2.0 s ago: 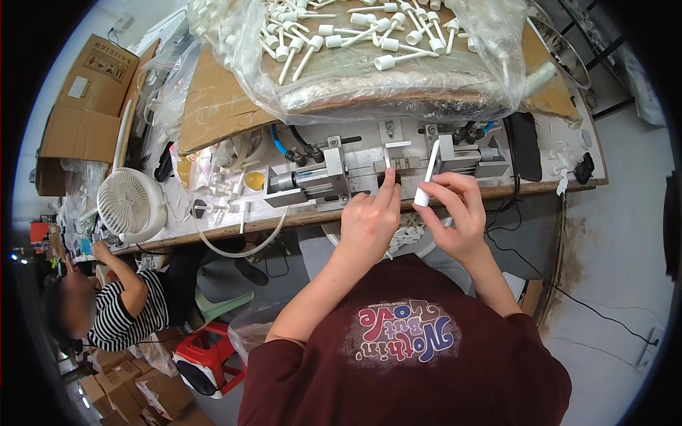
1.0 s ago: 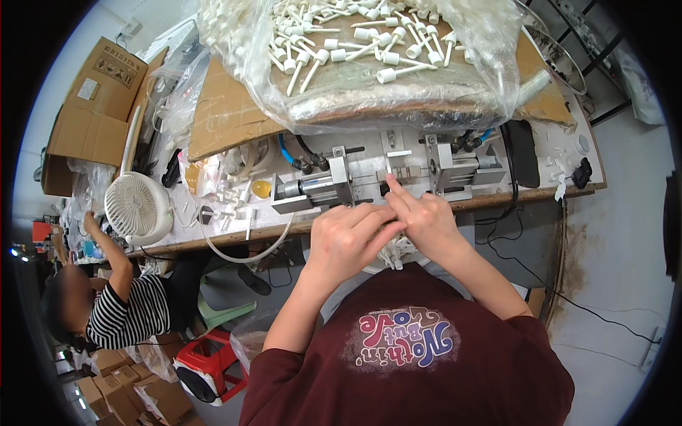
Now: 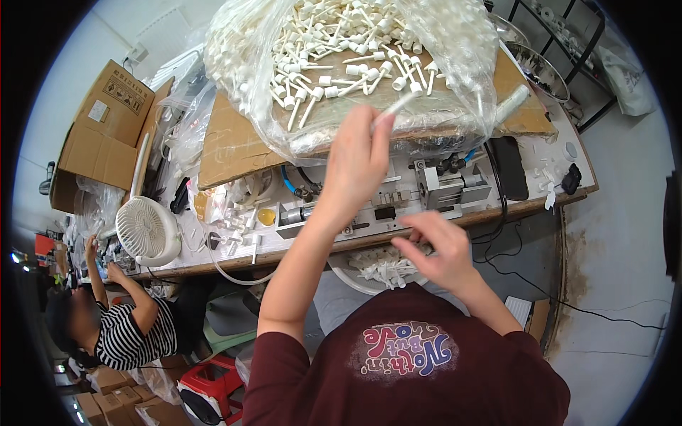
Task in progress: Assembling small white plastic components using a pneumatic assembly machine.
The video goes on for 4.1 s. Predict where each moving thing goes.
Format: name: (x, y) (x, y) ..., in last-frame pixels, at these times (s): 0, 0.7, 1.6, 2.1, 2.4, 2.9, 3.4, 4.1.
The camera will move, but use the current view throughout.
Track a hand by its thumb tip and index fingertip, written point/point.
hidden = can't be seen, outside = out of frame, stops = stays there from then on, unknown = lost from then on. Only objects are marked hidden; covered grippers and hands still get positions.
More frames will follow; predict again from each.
white plastic pump nozzle: (394, 108) (345, 200) (376, 216) (385, 202) (383, 195) (384, 194) (393, 220) hidden
white plastic pump nozzle: hidden (386, 201) (388, 221) hidden hidden hidden hidden hidden
left hand: (390, 119)/(379, 128) (356, 215)/(354, 189) (377, 243)/(376, 225) (388, 239)/(390, 226) (387, 234)/(390, 220) (389, 235)/(391, 220) (393, 260)/(395, 245) (388, 230)/(391, 204)
right hand: (398, 246)/(405, 221) (397, 241)/(397, 231) (361, 99)/(365, 72) (353, 104)/(347, 87) (383, 105)/(367, 93) (401, 90)/(397, 75) (407, 106)/(406, 94) (416, 206)/(405, 191)

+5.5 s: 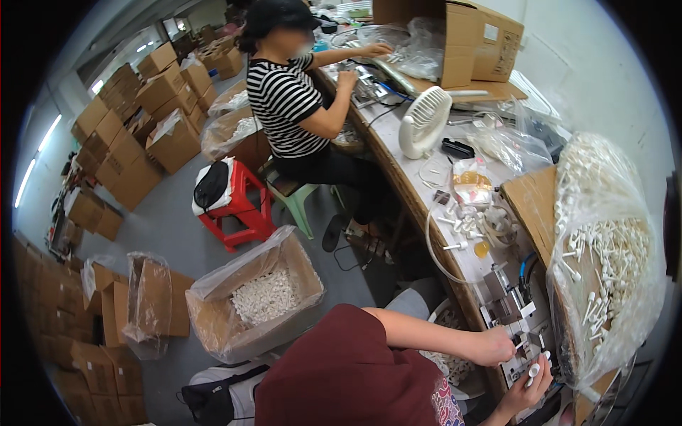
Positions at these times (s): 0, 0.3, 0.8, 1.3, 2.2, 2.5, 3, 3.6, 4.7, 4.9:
white plastic pump nozzle: (534, 371) (519, 366) (518, 360) (515, 354) (523, 339) (522, 339) (511, 355) hidden hidden hidden
white plastic pump nozzle: hidden hidden hidden hidden (519, 380) (514, 382) (514, 370) (520, 338) hidden hidden
white plastic pump nozzle: hidden hidden hidden hidden (521, 391) (521, 390) (517, 383) (516, 388) (514, 349) (519, 344)
left hand: (493, 366)/(496, 358) (503, 382)/(512, 365) (508, 370)/(517, 358) (498, 365)/(510, 356) (496, 354)/(507, 351) (495, 355)/(507, 352) (490, 379)/(509, 373) (494, 355)/(507, 352) stops
right hand: (534, 367)/(543, 357) (518, 366)/(534, 357) (517, 361)/(533, 349) (524, 372)/(533, 364) (520, 379)/(523, 379) (520, 380)/(519, 381) (521, 374)/(516, 369) (527, 386)/(513, 377) (584, 293)/(593, 296) (581, 296)/(586, 291)

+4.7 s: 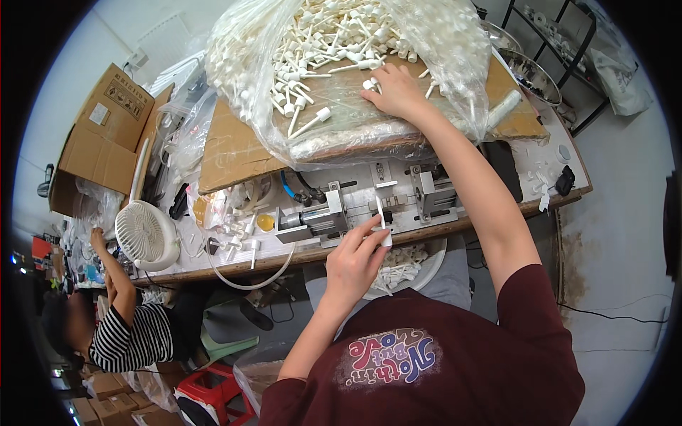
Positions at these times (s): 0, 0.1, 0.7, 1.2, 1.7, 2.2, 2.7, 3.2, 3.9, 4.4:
white plastic pump nozzle: (383, 222) (380, 212) (381, 199) (384, 197) (395, 227) hidden hidden hidden hidden hidden
white plastic pump nozzle: hidden hidden hidden hidden hidden (405, 153) (405, 238) (382, 233) (366, 217) (364, 219)
white plastic pump nozzle: hidden hidden hidden hidden hidden hidden hidden (408, 235) (387, 221) (379, 199)
left hand: (384, 247)/(384, 232) (383, 243)/(383, 228) (387, 236)/(388, 222) (388, 236)/(389, 223) (402, 251)/(399, 236) (396, 260)/(383, 225) (391, 288)/(383, 258) (397, 261)/(389, 240) (376, 244)/(371, 224) (372, 246)/(368, 226)
right hand: (363, 95)/(376, 78) (363, 102)/(362, 90) (385, 115)/(374, 94) (387, 101)/(384, 92) (441, 118)/(435, 109) (432, 146)/(427, 137) (428, 184)/(418, 165) (411, 227)/(408, 213) (398, 243)/(392, 230) (391, 236)/(389, 228)

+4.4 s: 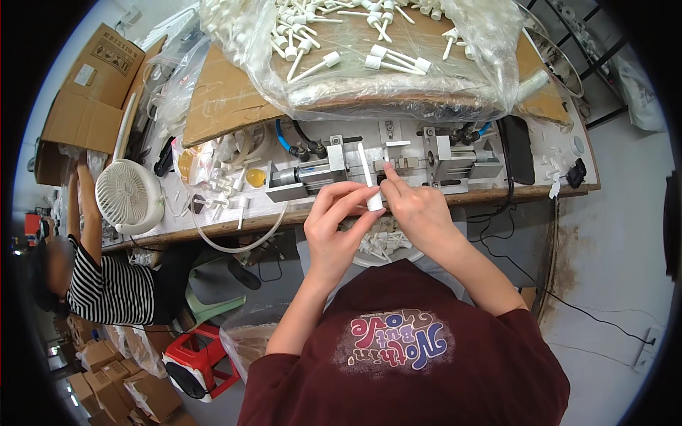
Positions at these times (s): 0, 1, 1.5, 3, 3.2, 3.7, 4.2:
white plastic pump nozzle: (369, 180) (387, 164) (385, 157) hidden hidden hidden hidden
white plastic pump nozzle: (386, 65) (384, 56) (407, 116) (387, 171) hidden hidden hidden
white plastic pump nozzle: (390, 55) (387, 45) (440, 96) (409, 187) (389, 178) (387, 164) (381, 220)
white plastic pump nozzle: (412, 61) (441, 87) (458, 105) (428, 207) (451, 194) (441, 182) (390, 182)
left hand: (375, 211)/(373, 188) (389, 205)/(392, 189) (388, 204)/(391, 184) (406, 212)/(406, 187) (386, 206)/(392, 189) (389, 202)/(393, 186) (372, 107)/(360, 91)
right hand: (395, 201)/(394, 192) (399, 63)/(396, 47) (429, 101)/(425, 99) (420, 198)/(414, 180) (437, 187)/(432, 170) (426, 205)/(439, 182) (401, 212)/(399, 198)

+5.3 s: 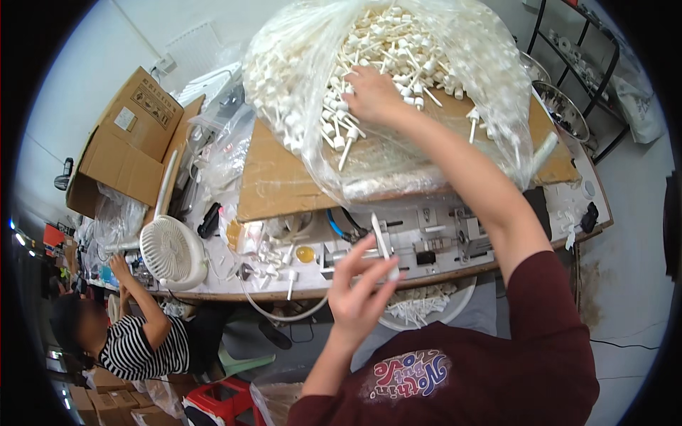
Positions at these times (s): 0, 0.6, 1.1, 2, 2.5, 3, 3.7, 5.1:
white plastic pump nozzle: (384, 247) (397, 274) (433, 279) (420, 240) (418, 238) hidden hidden hidden
white plastic pump nozzle: hidden hidden hidden (457, 153) (461, 186) (441, 283) (420, 244) hidden
white plastic pump nozzle: hidden hidden hidden (457, 144) (477, 178) (456, 273) (481, 250) (419, 243)
left hand: (398, 275)/(392, 260) (401, 300)/(401, 285) (433, 307)/(435, 293) (423, 279)/(426, 263) (424, 278)/(425, 264) (440, 292)/(440, 270) (425, 278)/(426, 264) (387, 157)/(392, 135)
right hand: (343, 99)/(347, 80) (308, 153)/(299, 131) (417, 158)/(391, 148) (459, 147)/(453, 134) (482, 188)/(471, 170) (463, 263)/(457, 256) (470, 268)/(475, 246) (429, 276)/(428, 269)

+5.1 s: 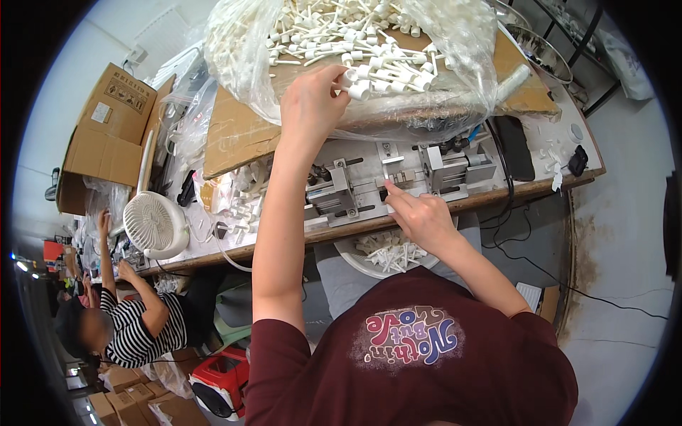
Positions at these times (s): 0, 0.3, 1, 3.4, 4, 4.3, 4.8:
white plastic pump nozzle: (386, 177) (382, 234) hidden hidden hidden hidden hidden
white plastic pump nozzle: (357, 92) (386, 176) (395, 200) hidden hidden hidden hidden
white plastic pump nozzles: (351, 77) (395, 157) (332, 186) (389, 188) (387, 175) (386, 175) (400, 207)
white plastic pump nozzle: hidden hidden hidden (391, 84) (401, 86) (413, 72) (438, 75)
left hand: (341, 92)/(345, 71) (374, 156)/(394, 135) (348, 174)/(347, 160) (392, 221)/(392, 206) (396, 215)/(396, 200) (396, 215)/(396, 201) (403, 239)/(403, 224)
right hand: (402, 214)/(399, 206) (406, 209)/(409, 184) (400, 226)/(403, 207) (381, 87)/(396, 66) (389, 88)/(387, 76) (409, 82)/(403, 71) (424, 82)/(422, 74)

